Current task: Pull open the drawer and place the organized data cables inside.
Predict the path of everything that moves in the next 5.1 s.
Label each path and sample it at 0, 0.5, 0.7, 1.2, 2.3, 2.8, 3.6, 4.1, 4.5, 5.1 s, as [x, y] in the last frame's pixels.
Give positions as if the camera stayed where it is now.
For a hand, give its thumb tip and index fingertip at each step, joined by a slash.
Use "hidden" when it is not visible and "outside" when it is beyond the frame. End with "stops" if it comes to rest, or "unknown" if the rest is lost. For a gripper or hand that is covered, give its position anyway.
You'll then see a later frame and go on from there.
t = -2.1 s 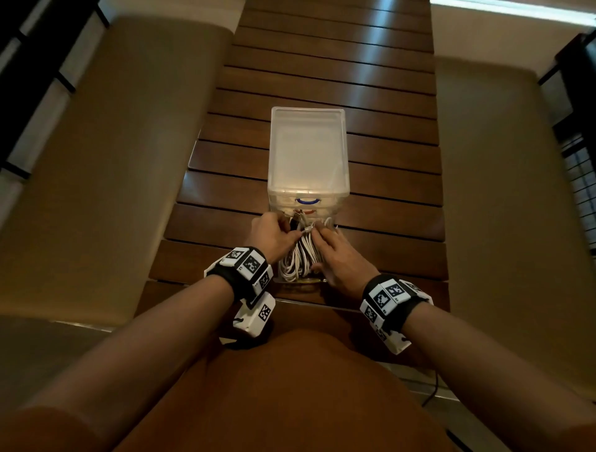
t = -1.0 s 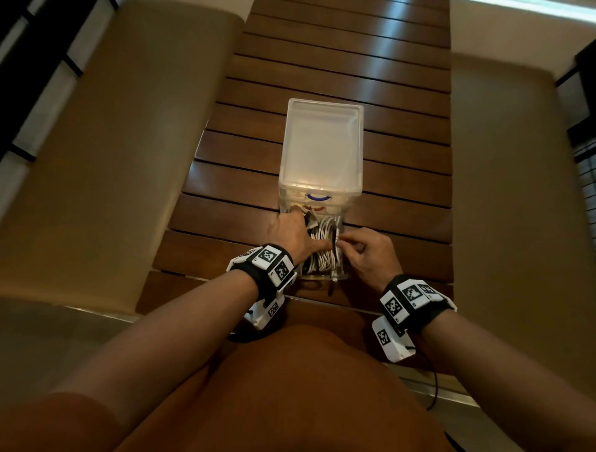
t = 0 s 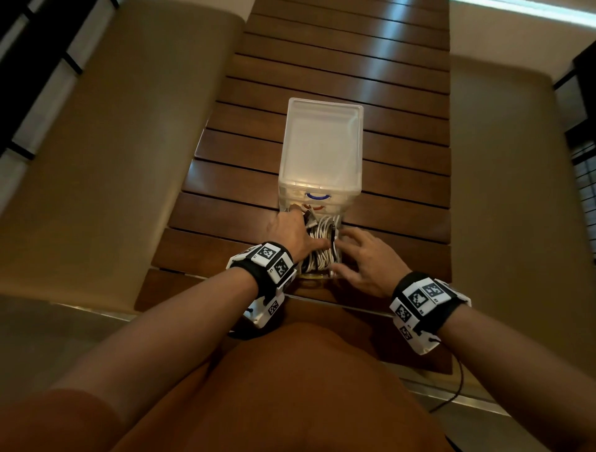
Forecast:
bundle of coiled data cables: [320, 244] [320, 244] [320, 243] [327, 242] [308, 246] [305, 247] [303, 247] [304, 246] [301, 237] [302, 234]
left hand: [328, 239]/[303, 218] [327, 240]/[301, 217] [330, 248]/[301, 217] [339, 244]/[302, 212] [302, 230]/[293, 221] [311, 213]/[301, 223] [302, 210]/[294, 216] [309, 213]/[298, 216] [303, 234]/[289, 224] [318, 187]/[333, 152]
right hand: [330, 266]/[333, 241] [332, 244]/[334, 241] [335, 251]/[333, 252] [334, 236]/[336, 238] [320, 239]/[323, 223] [316, 244]/[313, 218] [313, 245]/[310, 220] [313, 244]/[313, 219] [312, 234]/[314, 216] [320, 239]/[321, 224]

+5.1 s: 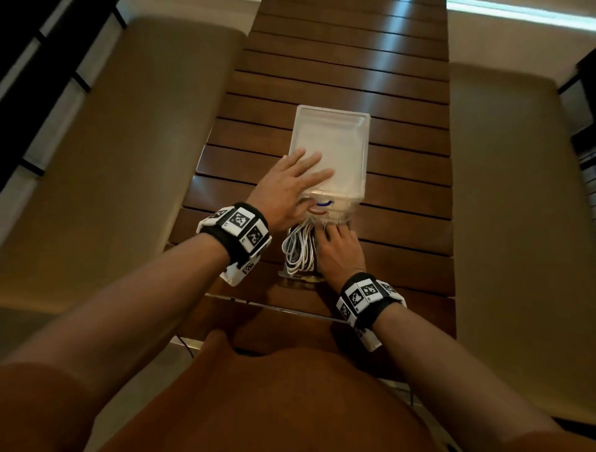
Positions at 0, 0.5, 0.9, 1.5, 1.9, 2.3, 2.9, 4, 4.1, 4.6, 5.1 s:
translucent plastic drawer cabinet: [328, 162] [328, 162] [328, 162] [328, 162] [328, 162] [328, 162] [328, 162] [328, 162] [328, 162] [328, 162] [327, 149]
clear drawer with yellow handle: [309, 253] [312, 252] [311, 249] [309, 250] [311, 247] [311, 240] [313, 230] [311, 220] [310, 216] [309, 214] [317, 205]
bundle of coiled data cables: [302, 248] [306, 243] [305, 239] [308, 238] [318, 236] [319, 228] [311, 224] [311, 218] [309, 216] [310, 212] hidden
left hand: [316, 203]/[330, 167] [301, 216]/[328, 167] [301, 196]/[330, 163] [302, 199]/[330, 166] [305, 198]/[330, 164] [310, 189]/[333, 157] [307, 192]/[332, 159] [306, 191]/[330, 158] [306, 191]/[330, 157] [296, 203]/[291, 131] [308, 221]/[301, 183]
right hand: [320, 253]/[320, 238] [315, 248]/[322, 237] [303, 254]/[320, 222] [318, 255]/[319, 237] [303, 279]/[302, 249] [306, 248]/[299, 226] [330, 256]/[325, 233] [327, 243]/[324, 234] [325, 237]/[322, 229] [331, 225]/[342, 218] [335, 218]/[332, 209]

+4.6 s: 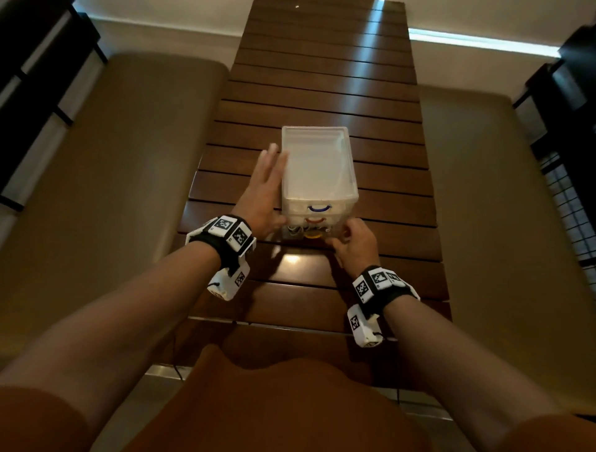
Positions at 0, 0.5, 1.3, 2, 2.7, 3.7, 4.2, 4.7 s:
left hand: [293, 221]/[284, 154] [304, 238]/[294, 202] [293, 228]/[291, 205] [303, 227]/[294, 205] [299, 230]/[290, 198] [297, 217]/[297, 202] [300, 225]/[300, 202] [298, 227]/[296, 207]
right hand: [327, 240]/[336, 233] [330, 233]/[326, 225] [330, 230]/[349, 210] [333, 233]/[338, 213] [327, 231]/[335, 213] [336, 241]/[329, 224] [322, 234]/[322, 237] [334, 233]/[339, 231]

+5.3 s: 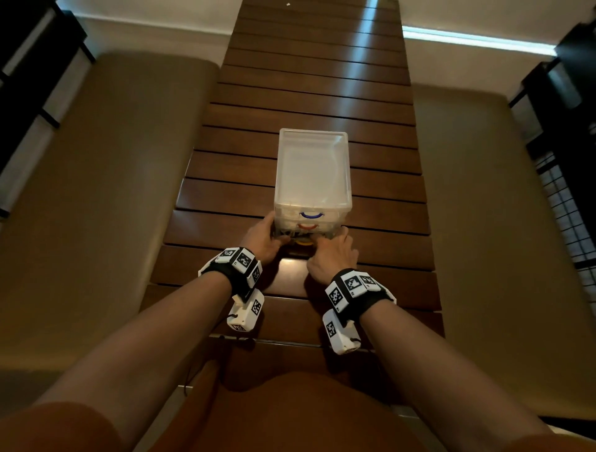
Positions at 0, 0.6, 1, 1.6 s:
right hand: [316, 259]/[314, 240] [318, 244]/[315, 235] [321, 240]/[341, 238] [327, 234]/[333, 220]

